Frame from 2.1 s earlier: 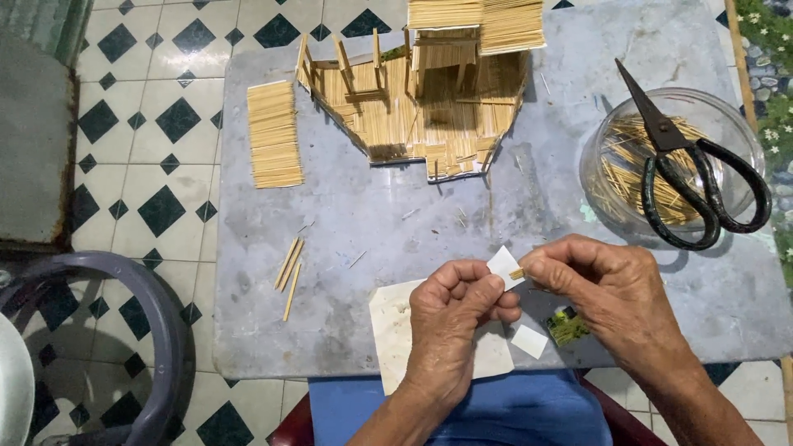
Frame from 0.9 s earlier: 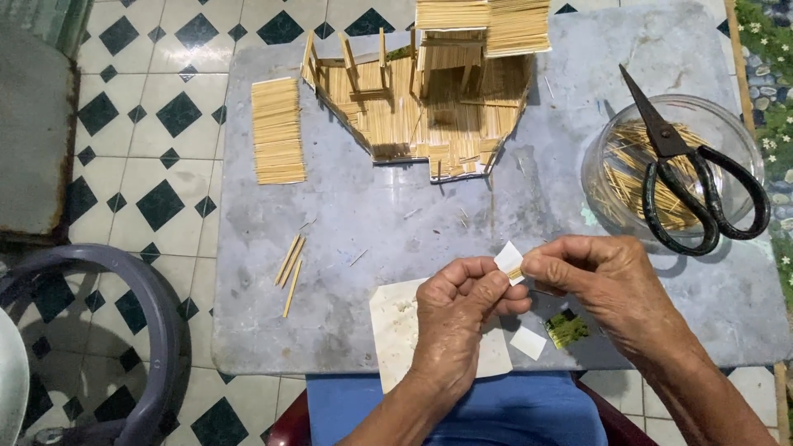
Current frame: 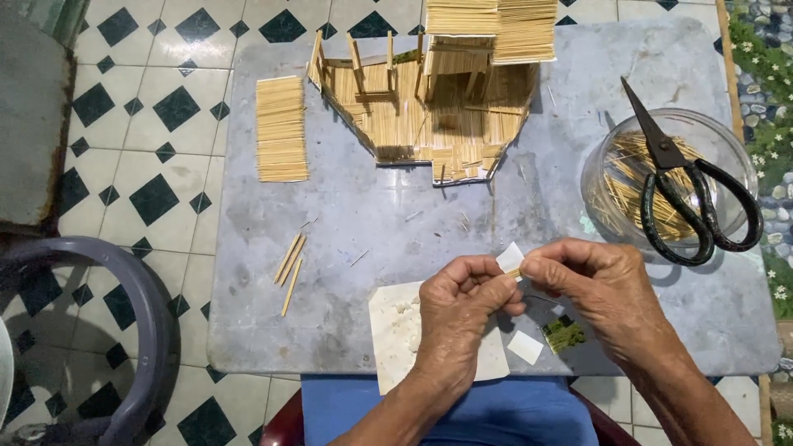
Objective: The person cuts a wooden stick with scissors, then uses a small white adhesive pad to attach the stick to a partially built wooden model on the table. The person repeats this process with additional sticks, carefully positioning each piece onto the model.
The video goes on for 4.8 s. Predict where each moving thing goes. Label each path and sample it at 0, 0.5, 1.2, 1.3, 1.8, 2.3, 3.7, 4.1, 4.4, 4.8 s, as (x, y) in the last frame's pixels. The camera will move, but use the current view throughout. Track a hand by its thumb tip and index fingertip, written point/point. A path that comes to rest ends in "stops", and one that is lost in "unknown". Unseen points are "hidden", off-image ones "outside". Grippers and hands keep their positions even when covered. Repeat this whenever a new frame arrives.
small white card with short wooden sticks: (512, 264) (512, 263) (498, 259) (493, 251) (473, 259) (476, 261) (474, 260) (472, 262) stops
left hand: (514, 279)/(505, 275) (513, 283)/(506, 276) (507, 264)/(489, 282) (496, 263)/(479, 281) (478, 268)/(459, 289) (480, 269)/(468, 293) (462, 270)/(461, 289) (461, 270)/(462, 288) (457, 270)/(458, 290) (463, 274)/(462, 294)
right hand: (526, 265)/(524, 272) (526, 263)/(521, 267) (517, 258)/(518, 265) (506, 253)/(508, 261) (487, 259)/(491, 270) (491, 270)/(487, 273) (485, 270)/(483, 276) (487, 276)/(483, 273) (490, 274)/(482, 271) (484, 264)/(482, 273)

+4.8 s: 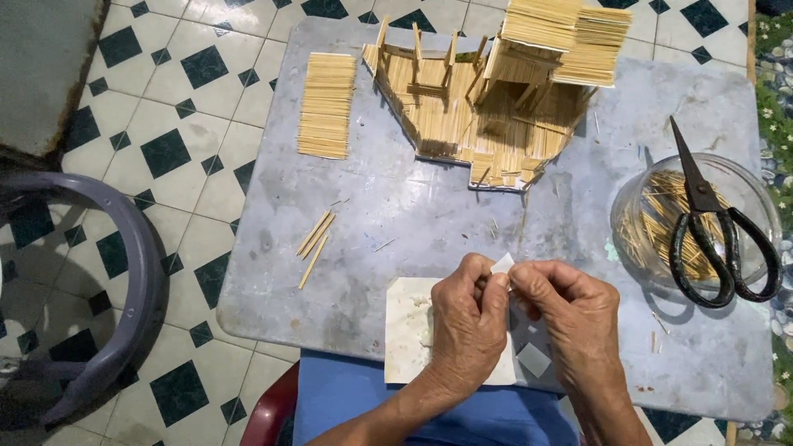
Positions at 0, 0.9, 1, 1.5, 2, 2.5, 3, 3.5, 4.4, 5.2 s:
small white card with short wooden sticks: (504, 268) (510, 281) (512, 281) (511, 282) (501, 265) (486, 247) (487, 249) (486, 245) (485, 258) (490, 284)
left hand: (499, 274)/(494, 294) (499, 287)/(511, 306) (501, 302)/(506, 306) (513, 292)/(506, 307) (501, 272)/(500, 288) (484, 257)/(489, 269) (487, 256)/(489, 269) (487, 249)/(487, 262) (482, 261)/(485, 276) (493, 297)/(498, 310)
right hand: (517, 269)/(513, 278) (517, 273)/(522, 290) (519, 273)/(522, 290) (520, 273)/(523, 290) (512, 263)/(510, 268) (497, 252)/(493, 255) (499, 252)/(493, 254) (499, 248)/(491, 252) (514, 250)/(491, 267) (499, 276)/(497, 288)

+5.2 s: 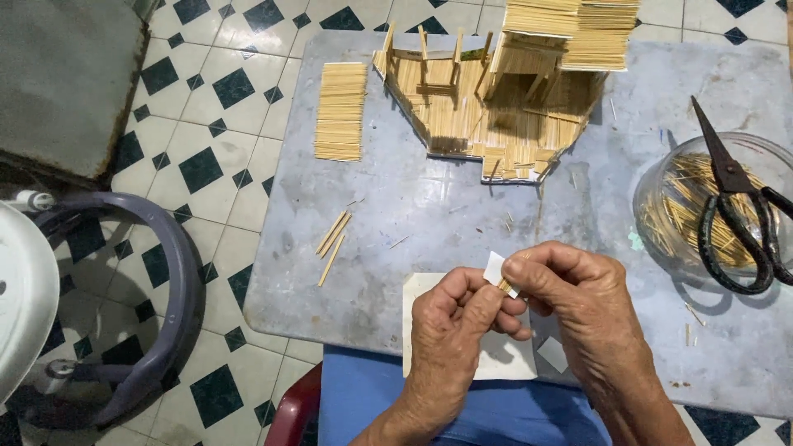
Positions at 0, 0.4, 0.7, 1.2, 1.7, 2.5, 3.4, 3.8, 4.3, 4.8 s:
small white card with short wooden sticks: (499, 274) (503, 280) (505, 275) (508, 279) (508, 282) (490, 273) (476, 271) (477, 273) (484, 280) (490, 285)
left hand: (500, 285)/(507, 298) (508, 291)/(510, 303) (510, 287)/(510, 301) (512, 291)/(512, 306) (509, 294)/(509, 308) (490, 286)/(498, 293) (479, 286)/(478, 306) (477, 285)/(481, 300) (479, 290)/(491, 309) (487, 297)/(493, 306)
right hand: (509, 266)/(508, 278) (514, 275)/(512, 286) (519, 270)/(517, 282) (522, 273)/(520, 284) (523, 277)/(520, 285) (502, 270)/(506, 284) (491, 270)/(492, 284) (502, 272)/(490, 278) (496, 277)/(498, 285) (505, 277)/(510, 293)

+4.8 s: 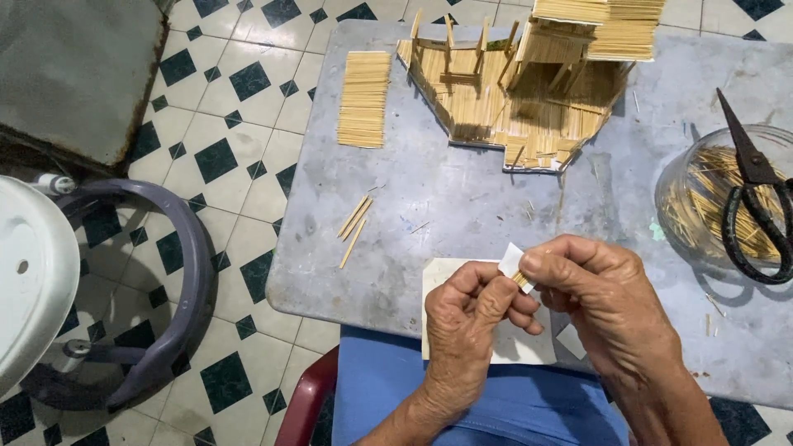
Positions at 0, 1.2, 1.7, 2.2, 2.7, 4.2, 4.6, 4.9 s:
small white card with short wooden sticks: (515, 266) (513, 270) (518, 268) (525, 264) (512, 270) (524, 273) (483, 245) (463, 256)
left hand: (514, 276)/(518, 287) (510, 279)/(520, 284) (516, 277)/(526, 285) (526, 278)/(532, 283) (525, 274)/(526, 297) (538, 282)/(523, 306) (488, 251)/(503, 261) (468, 267)/(482, 296)
right hand: (530, 260)/(534, 275) (530, 265)/(539, 279) (535, 262)/(540, 278) (541, 264)/(544, 276) (518, 268)/(526, 279) (562, 256)/(551, 286) (563, 255)/(542, 262) (553, 256)/(524, 256)

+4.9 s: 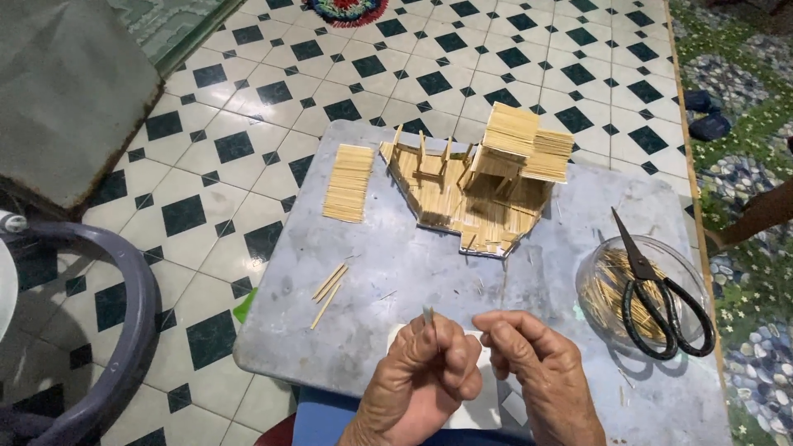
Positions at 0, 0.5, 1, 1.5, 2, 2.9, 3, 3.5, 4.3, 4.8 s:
small white card with short wooden sticks: (429, 318) (440, 325) (464, 319) (462, 326) (475, 328) (457, 316) (460, 319) (460, 322) (392, 300) (395, 306)
white paper sheet with glue paste: (475, 399) (475, 399) (475, 399) (475, 399) (475, 399) (475, 399) (475, 399) (475, 399) (475, 399) (428, 369)
left hand: (433, 327)/(442, 353) (446, 338)/(459, 353) (475, 325)/(437, 345) (481, 330)/(480, 345) (479, 329)/(480, 339) (466, 320)/(465, 343) (469, 324)/(467, 344) (466, 327)/(471, 336) (399, 304)/(401, 323) (402, 309)/(399, 329)
right hand: (496, 325)/(475, 324) (507, 335)/(464, 351) (641, 336)/(607, 320) (484, 326)/(464, 320) (518, 304)/(487, 302) (494, 335)/(480, 341) (490, 341)/(483, 344) (494, 348)/(502, 363) (510, 360)/(502, 365) (476, 344)/(474, 349)

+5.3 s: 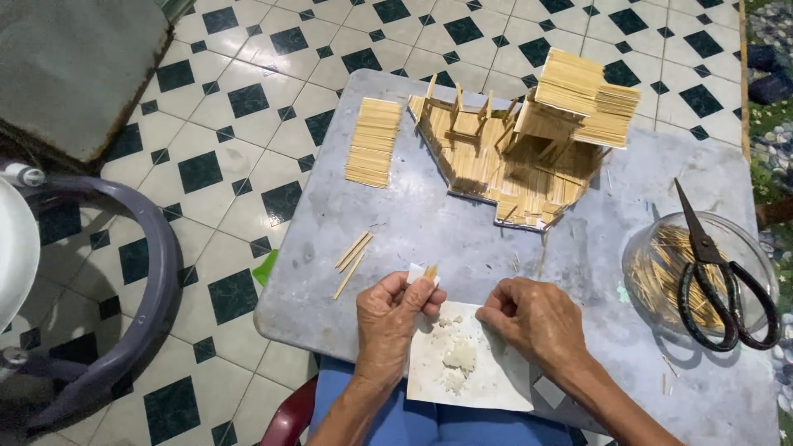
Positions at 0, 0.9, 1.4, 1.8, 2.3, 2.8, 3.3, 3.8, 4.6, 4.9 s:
small white card with short wooden sticks: (424, 275) (407, 270) (411, 274) (419, 275) (442, 288) (464, 304) (472, 311) (476, 312) (484, 313) (495, 318)
white paper sheet with glue paste: (468, 356) (466, 357) (469, 357) (471, 356) (480, 367) stops
left hand: (431, 277)/(432, 295) (415, 272)/(417, 285) (418, 278)/(418, 292) (426, 278)/(423, 294) (447, 292)/(446, 309) (468, 309)/(467, 327) (477, 317)/(481, 326) (489, 324)/(485, 339) (494, 318)/(496, 337) (499, 319)/(498, 335)
right hand: (485, 311)/(498, 320) (487, 312)/(498, 317) (512, 299)/(514, 322) (531, 325)/(528, 339) (509, 325)/(512, 331) (507, 306)/(481, 294) (502, 298)/(475, 309) (491, 309)/(489, 324) (496, 311)/(498, 319) (525, 305)/(497, 309)

